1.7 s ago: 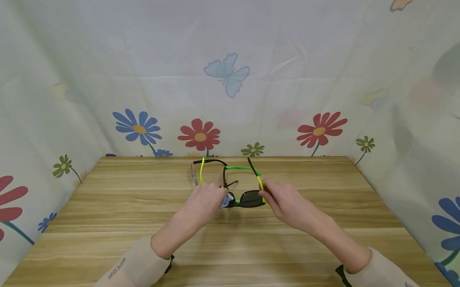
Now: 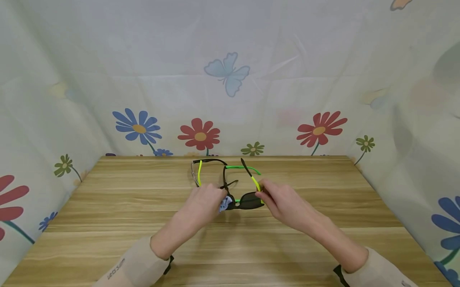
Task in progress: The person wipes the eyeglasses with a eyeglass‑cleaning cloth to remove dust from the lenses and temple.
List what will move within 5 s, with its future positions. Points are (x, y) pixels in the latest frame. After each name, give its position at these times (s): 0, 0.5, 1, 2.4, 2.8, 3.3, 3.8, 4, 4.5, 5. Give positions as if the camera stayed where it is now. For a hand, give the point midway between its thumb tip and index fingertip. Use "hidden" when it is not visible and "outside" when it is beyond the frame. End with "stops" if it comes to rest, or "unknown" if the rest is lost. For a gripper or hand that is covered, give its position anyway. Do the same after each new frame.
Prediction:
black sunglasses with neon yellow temples: (236, 201) (235, 202) (236, 201) (247, 201) (250, 202) (254, 204) (258, 204) (260, 204) (263, 205) (257, 198)
light blue cleaning cloth: (226, 203) (227, 207) (227, 207) (227, 195) (230, 200) (234, 210) (238, 214) (243, 216) (246, 219) (240, 213)
left hand: (227, 199) (231, 200) (230, 200) (226, 202) (227, 202) (231, 207) (236, 209) (239, 212) (243, 215) (237, 210)
right hand: (260, 194) (259, 194) (260, 193) (270, 188) (272, 187) (274, 186) (275, 183) (274, 180) (274, 176) (266, 190)

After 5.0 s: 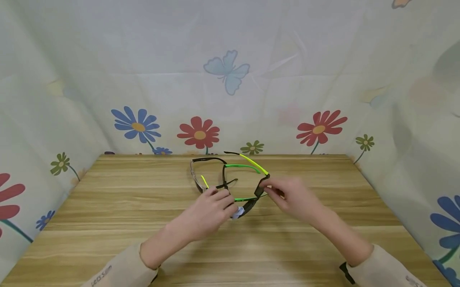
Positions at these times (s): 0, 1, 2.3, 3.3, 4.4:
black sunglasses with neon yellow temples: (256, 197) (257, 196) (257, 202) (263, 203) (267, 201)
light blue cleaning cloth: (239, 212) (241, 212) (239, 222) (224, 218) (222, 212)
left hand: (236, 209) (240, 211) (239, 220) (225, 215) (223, 212)
right hand: (265, 189) (260, 198) (261, 205) (268, 204) (270, 204)

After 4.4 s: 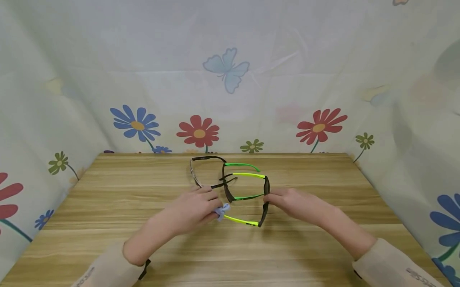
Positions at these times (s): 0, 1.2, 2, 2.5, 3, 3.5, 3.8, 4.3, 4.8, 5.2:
black sunglasses with neon yellow temples: (267, 199) (259, 205) (265, 204) (272, 204) (268, 206) (259, 212) (255, 216) (251, 218) (249, 219) (248, 221)
light blue cleaning cloth: (222, 211) (239, 228) (224, 222) (211, 212) (215, 198) (230, 192) (234, 188) (234, 190) (237, 191) (241, 191)
left hand: (223, 210) (240, 224) (226, 221) (213, 212) (218, 198) (232, 192) (236, 189) (240, 186) (242, 190) (243, 192)
right hand: (270, 203) (262, 208) (268, 207) (273, 207) (270, 209) (263, 212) (260, 217) (256, 220) stops

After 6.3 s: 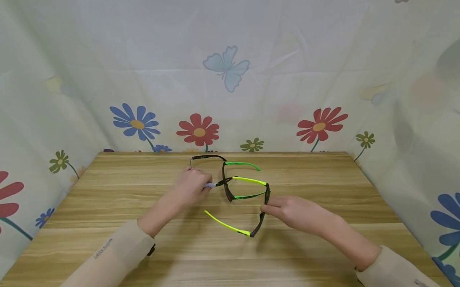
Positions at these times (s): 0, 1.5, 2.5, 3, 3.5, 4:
black sunglasses with neon yellow temples: (264, 209) (257, 215) (245, 219) stops
light blue cleaning cloth: (210, 186) (228, 182) (242, 192) (240, 193) (234, 199) (235, 201)
left hand: (215, 186) (233, 183) (245, 192) (245, 190) (241, 194) (242, 194)
right hand: (271, 208) (262, 215) (251, 219) stops

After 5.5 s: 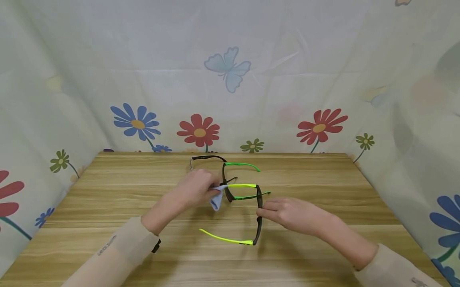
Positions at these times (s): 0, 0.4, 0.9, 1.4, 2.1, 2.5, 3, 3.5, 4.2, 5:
black sunglasses with neon yellow temples: (259, 212) (277, 197) (290, 180) (294, 173) (289, 175) (288, 173) stops
light blue cleaning cloth: (217, 197) (202, 196) (202, 196) (204, 199) (204, 202) (204, 202) (204, 203) (205, 204) stops
left hand: (223, 191) (208, 191) (208, 191) (210, 193) (210, 196) (211, 197) (211, 198) (212, 198) stops
right hand: (268, 211) (281, 200) (290, 185) (295, 177) (290, 178) (290, 176) (290, 169) (282, 172) (255, 194) (251, 201)

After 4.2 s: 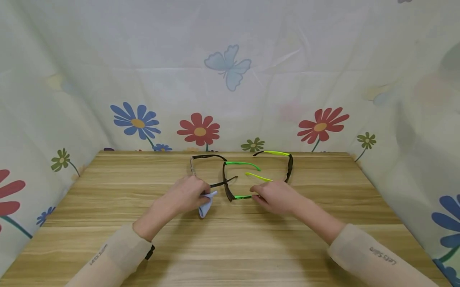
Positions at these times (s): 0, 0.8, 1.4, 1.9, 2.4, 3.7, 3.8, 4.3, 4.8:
light blue cleaning cloth: (206, 204) (208, 205) (208, 204) (208, 202) (215, 186) (238, 187) (239, 188) (239, 189) (232, 186)
black sunglasses with green temples: (224, 180) (225, 181) (223, 181) (224, 176) (230, 173) (231, 179) (230, 179) (232, 178) (234, 177)
left hand: (214, 198) (215, 198) (215, 198) (215, 196) (221, 181) (244, 188) (245, 189) (243, 190) (238, 185)
right hand: (255, 193) (251, 200) (251, 194) (254, 189) (262, 183) (260, 186) (261, 187) (261, 184) (264, 184)

